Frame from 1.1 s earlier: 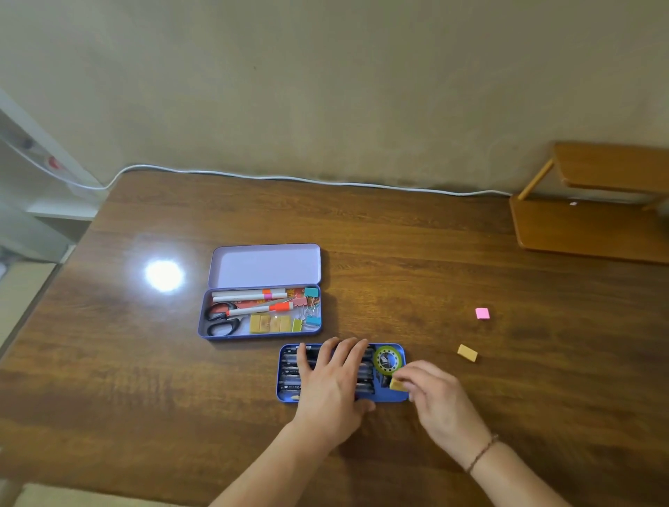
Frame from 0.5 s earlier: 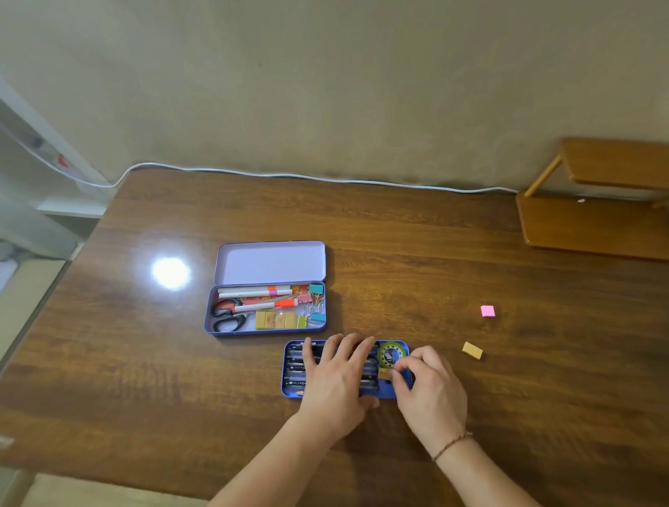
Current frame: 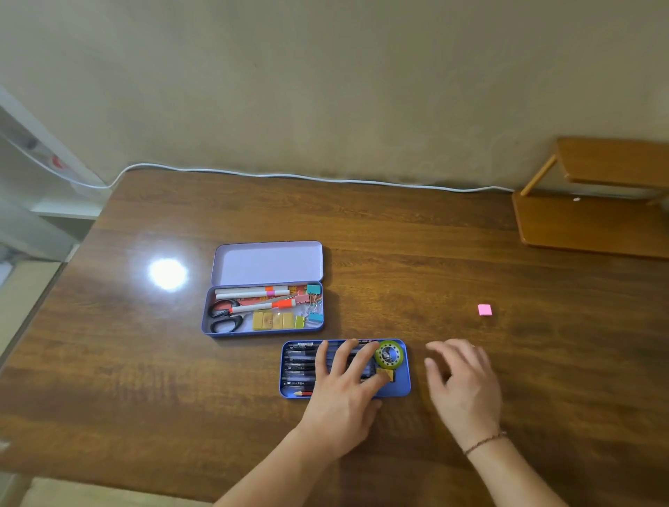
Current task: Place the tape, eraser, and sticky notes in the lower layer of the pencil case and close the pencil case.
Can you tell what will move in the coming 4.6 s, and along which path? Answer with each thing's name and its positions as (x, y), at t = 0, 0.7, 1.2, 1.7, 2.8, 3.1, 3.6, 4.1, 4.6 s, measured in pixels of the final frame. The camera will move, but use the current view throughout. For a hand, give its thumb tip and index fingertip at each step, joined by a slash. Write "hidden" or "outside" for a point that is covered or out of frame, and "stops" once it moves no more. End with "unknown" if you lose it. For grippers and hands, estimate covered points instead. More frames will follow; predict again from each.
tan rectangular eraser: (441, 360) (400, 376) stops
small pink square eraser: (485, 309) (485, 309) (485, 309) (485, 309) (408, 380) (416, 382) (401, 384) (392, 386) (393, 387)
left hand: (375, 406)/(384, 378) (386, 411)/(388, 381) (384, 414)/(386, 385) (384, 417)/(387, 386) (379, 411)/(384, 378) (379, 406)/(379, 377) (381, 409)/(385, 376) (373, 411)/(373, 377) (326, 411)/(301, 352)
right hand: (431, 364)/(431, 351) (399, 381)/(399, 377) (401, 374)/(397, 366) (397, 375)/(396, 371) (413, 382)/(405, 374) (413, 384)/(411, 366) (395, 395)/(400, 383) (382, 387)/(393, 385) (419, 382)/(418, 365)

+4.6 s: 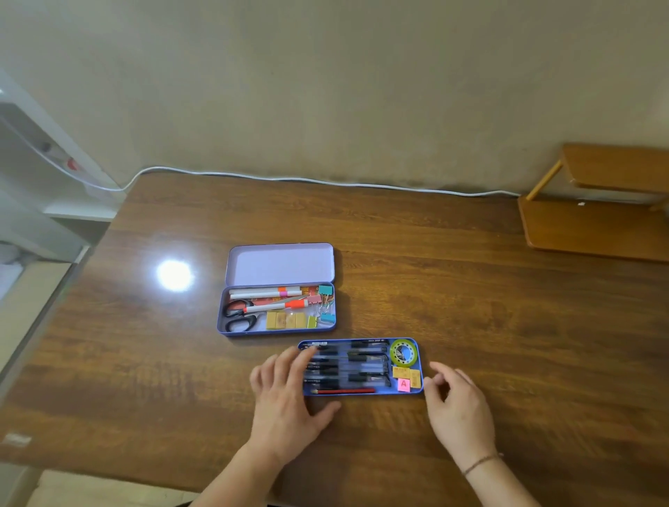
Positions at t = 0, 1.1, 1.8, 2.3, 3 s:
tan rectangular eraser: (401, 373) (308, 307) (319, 311) (319, 311) hidden
tan rectangular eraser: (415, 378) (318, 309) (328, 315) hidden hidden
small pink square eraser: (403, 385) (315, 318) (320, 321) (320, 321) hidden
blue inner tray with pens: (360, 367) (273, 306) (278, 307) (278, 308) hidden
left hand: (340, 408)/(315, 350) (236, 333)/(209, 285) (244, 322)/(221, 273) (243, 320)/(225, 287) (185, 264)/(207, 272)
right hand: (429, 380)/(428, 364) (333, 300)/(335, 294) (334, 283)/(334, 298) (335, 277)/(336, 290) (340, 262)/(332, 287)

